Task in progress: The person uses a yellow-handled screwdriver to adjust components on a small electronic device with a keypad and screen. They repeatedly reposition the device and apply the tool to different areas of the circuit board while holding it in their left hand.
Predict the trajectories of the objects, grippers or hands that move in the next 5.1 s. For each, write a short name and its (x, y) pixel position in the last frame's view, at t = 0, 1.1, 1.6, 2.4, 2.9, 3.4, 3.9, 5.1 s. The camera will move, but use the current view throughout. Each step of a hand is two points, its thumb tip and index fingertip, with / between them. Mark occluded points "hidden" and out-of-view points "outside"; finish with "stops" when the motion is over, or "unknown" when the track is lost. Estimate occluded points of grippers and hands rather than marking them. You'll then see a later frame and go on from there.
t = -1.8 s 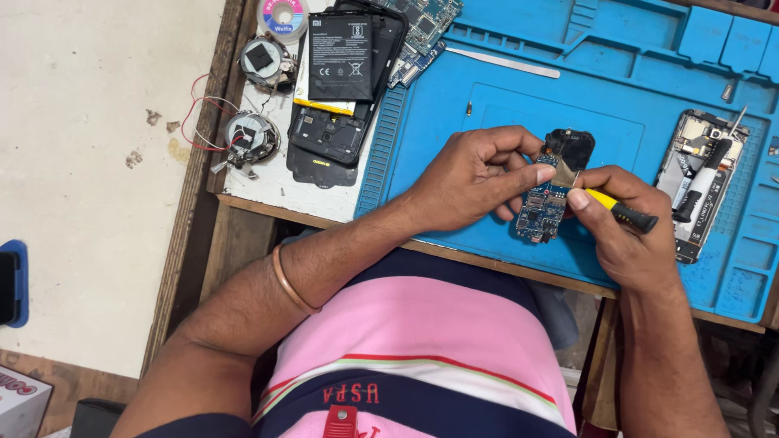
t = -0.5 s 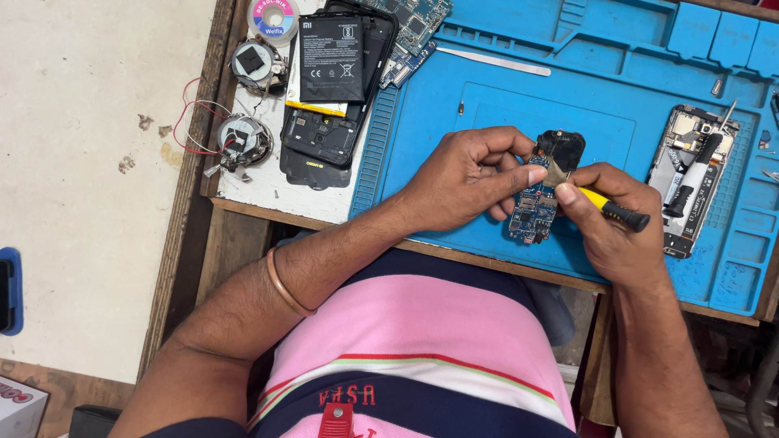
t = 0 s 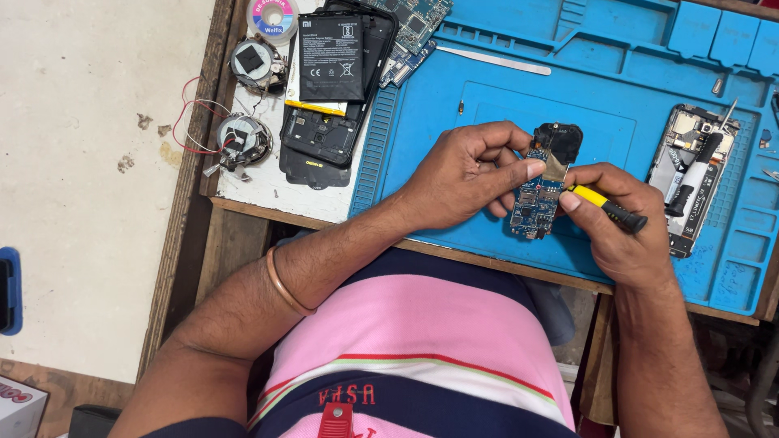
keypad phone circuit board with screen: (544, 181) (542, 185) (541, 198) (551, 191) (554, 193) (556, 194) (565, 189) (572, 176)
yellow-handled screwdriver: (582, 192) (600, 184) (603, 187) (619, 180) (609, 182) (604, 182) (616, 180) (627, 175)
left hand: (536, 168)/(538, 163) (538, 171)/(543, 164) (542, 184)/(541, 176) (549, 180)/(547, 171) (558, 178)/(557, 167) (554, 187)/(559, 168) (552, 187)/(553, 178) (557, 177)/(572, 142)
right hand: (567, 198)/(562, 184) (581, 181)/(570, 178) (579, 178)/(578, 186) (590, 172)/(588, 173) (593, 175)/(578, 174) (581, 182)/(568, 178) (593, 170)/(576, 171) (602, 163)/(590, 166)

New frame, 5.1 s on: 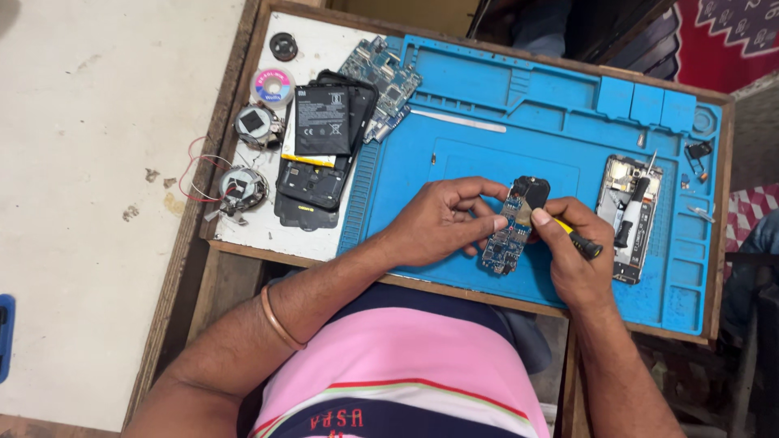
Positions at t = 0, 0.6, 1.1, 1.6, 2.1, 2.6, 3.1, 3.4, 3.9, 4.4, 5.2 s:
keypad phone circuit board with screen: (515, 225) (514, 223) (512, 224) (500, 209) (498, 210) (498, 210) (499, 202) stops
yellow-handled screwdriver: (557, 224) (557, 223) (554, 224) (553, 240) (557, 240) (556, 233) (560, 237) (549, 240) (553, 239) (580, 233) (582, 237)
left hand: (501, 225)/(511, 198) (499, 222)/(509, 198) (498, 221)/(507, 201) (492, 210)/(494, 188) (490, 209)/(493, 189) (491, 208)/(495, 188) (488, 203)/(493, 177) stops
right hand: (537, 215)/(529, 218) (536, 213)/(530, 218) (537, 213)/(530, 218) (554, 236)/(552, 225) (553, 232)/(549, 229) (549, 231)/(544, 223) (557, 233)/(553, 225) (549, 237)/(543, 229) (551, 234)/(544, 227) (580, 225)/(571, 223) (580, 227)/(572, 227)

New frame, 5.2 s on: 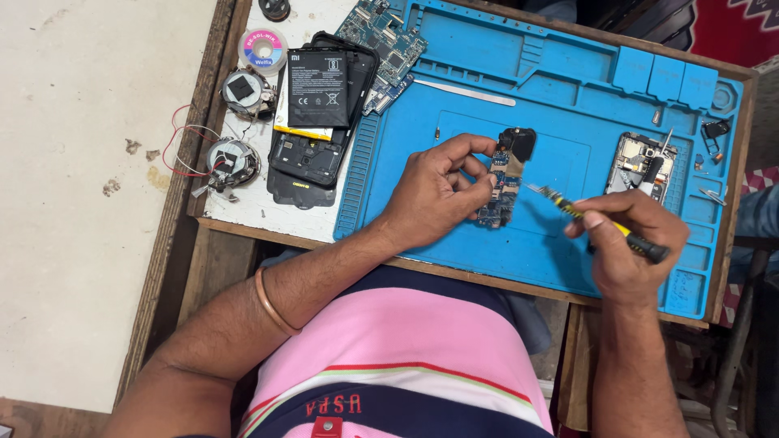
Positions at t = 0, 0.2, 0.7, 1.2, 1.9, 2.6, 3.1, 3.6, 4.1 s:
keypad phone circuit board with screen: (506, 178) (503, 174) (503, 172) (502, 173) (523, 205) (525, 205) (516, 195) (507, 177) (499, 164)
yellow-handled screwdriver: (594, 220) (596, 227) (584, 228) (586, 230) (568, 195) (561, 201) (566, 194) (584, 188) (576, 193)
left hand: (493, 182)/(498, 150) (491, 176)/(493, 144) (490, 177)/(492, 143) (488, 176)/(492, 143) (507, 202)/(522, 174) (527, 237)/(541, 164) (521, 217)/(532, 154) (497, 166)/(529, 154) (495, 159)/(521, 144)
right hand: (593, 210)/(583, 209) (600, 222)/(591, 216) (578, 221)/(573, 217) (580, 221)/(575, 215) (557, 196)/(548, 185) (534, 213)/(546, 195) (543, 203)/(545, 187) (556, 202)/(566, 182) (552, 204)/(562, 184)

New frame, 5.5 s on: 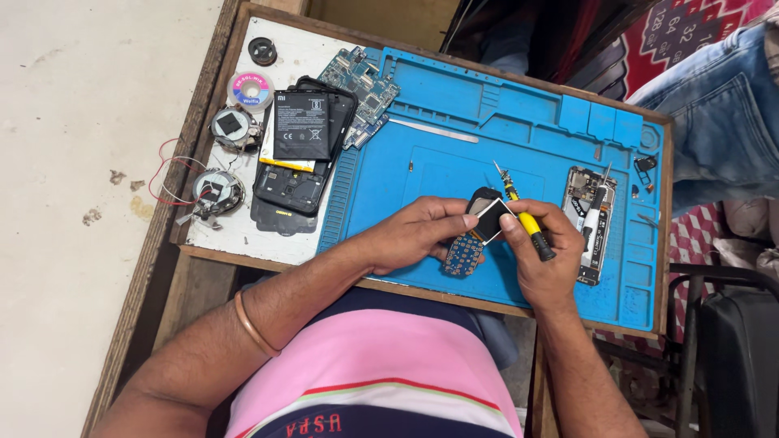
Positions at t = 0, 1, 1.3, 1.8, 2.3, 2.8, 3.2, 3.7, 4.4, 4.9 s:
keypad phone circuit board with screen: (475, 232) (471, 238) (473, 239) (472, 237) (474, 235) (471, 225) (471, 226) (469, 222) (460, 218) (456, 220)
yellow-handled screwdriver: (522, 213) (522, 218) (523, 215) (512, 220) (513, 221) (521, 212) (518, 215) (593, 233) (676, 253) (673, 259)
left hand: (474, 220)/(493, 226) (479, 238)/(482, 250) (479, 238)/(480, 250) (477, 234)/(486, 243) (476, 229)/(486, 238) (472, 220)/(483, 227) (472, 220)/(484, 226) (470, 217)/(475, 231) (460, 214)/(471, 225) (457, 219)/(470, 227)
right hand: (506, 220)/(509, 208) (505, 225)/(509, 214) (509, 222)/(511, 209) (502, 230)/(498, 213) (501, 227)/(496, 212) (516, 220)/(507, 208) (512, 219)/(508, 207) (744, 227)/(726, 205) (663, 255)/(664, 240) (658, 253)/(652, 239)

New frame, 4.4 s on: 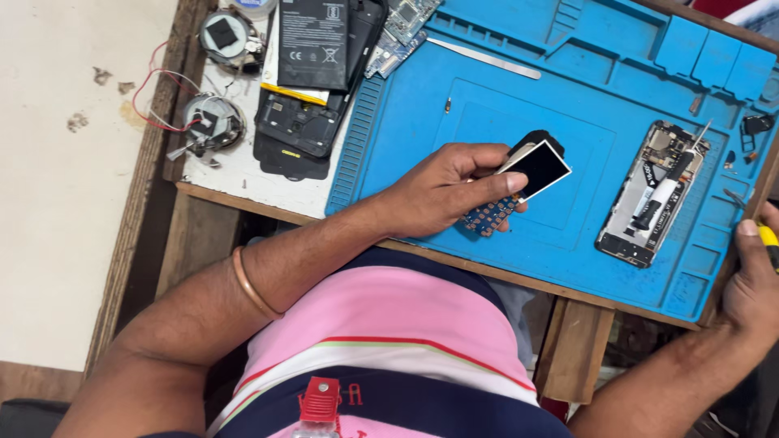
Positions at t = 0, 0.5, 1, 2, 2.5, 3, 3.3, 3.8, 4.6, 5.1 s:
keypad phone circuit board with screen: (516, 183) (510, 184) (507, 167) (516, 173) (525, 161) (526, 166) (525, 169) (523, 172) (545, 163) (541, 166)
yellow-handled screwdriver: (766, 234) (759, 240) (712, 219) (581, 160) (597, 155) (594, 157) (594, 159) (592, 158) (615, 148) (609, 148)
left hand: (518, 180)/(527, 191) (513, 185)/(524, 192) (504, 168)/(528, 161) (516, 162)/(538, 153) (525, 179)/(537, 146) (515, 158)/(532, 139) (514, 160)/(533, 129) (517, 164)/(531, 137) (521, 184)/(533, 159) (519, 177)/(518, 174)
right hand: (748, 234)/(754, 216) (741, 231)/(738, 213) (753, 263)/(749, 244) (554, 171)/(558, 142) (567, 160)/(577, 141) (558, 169)/(575, 144) (551, 174)/(575, 144) (550, 174)/(571, 145) (596, 144)/(604, 129) (590, 149)/(594, 134)

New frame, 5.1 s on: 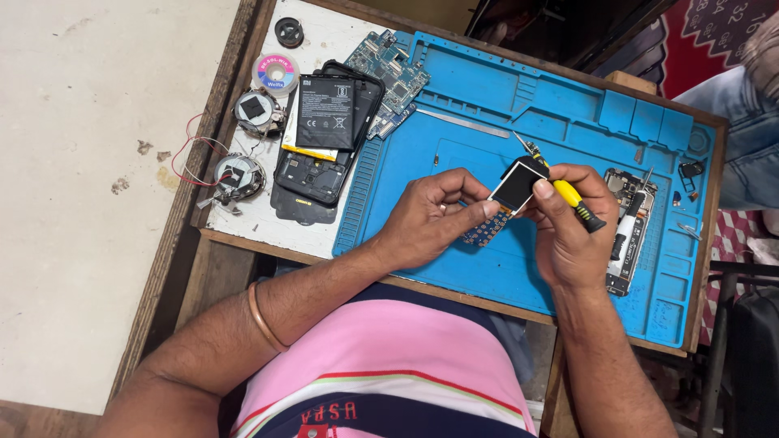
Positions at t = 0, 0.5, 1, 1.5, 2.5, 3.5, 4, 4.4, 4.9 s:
keypad phone circuit board with screen: (506, 201) (500, 194) (505, 197) (502, 199) (496, 204) (481, 195) (487, 200) (485, 203) (478, 202)
yellow-handled screwdriver: (559, 184) (556, 182) (556, 184) (554, 185) (545, 189) (521, 198) (524, 203) (522, 204) (516, 202)
left hand: (488, 209)/(489, 208) (486, 198)/(485, 200) (489, 207)/(495, 179) (488, 203)/(497, 176) (482, 197)/(492, 186) (469, 179)/(474, 178) (479, 194)/(483, 182) (481, 197)/(489, 181) (473, 185)/(474, 183)
right hand: (543, 185)/(546, 173) (539, 188)/(543, 164) (535, 191)/(542, 168) (529, 196)/(540, 173) (523, 198)/(532, 184) (500, 207)/(503, 188) (500, 211)/(503, 199) (497, 215)/(504, 199) (489, 221)/(496, 198)

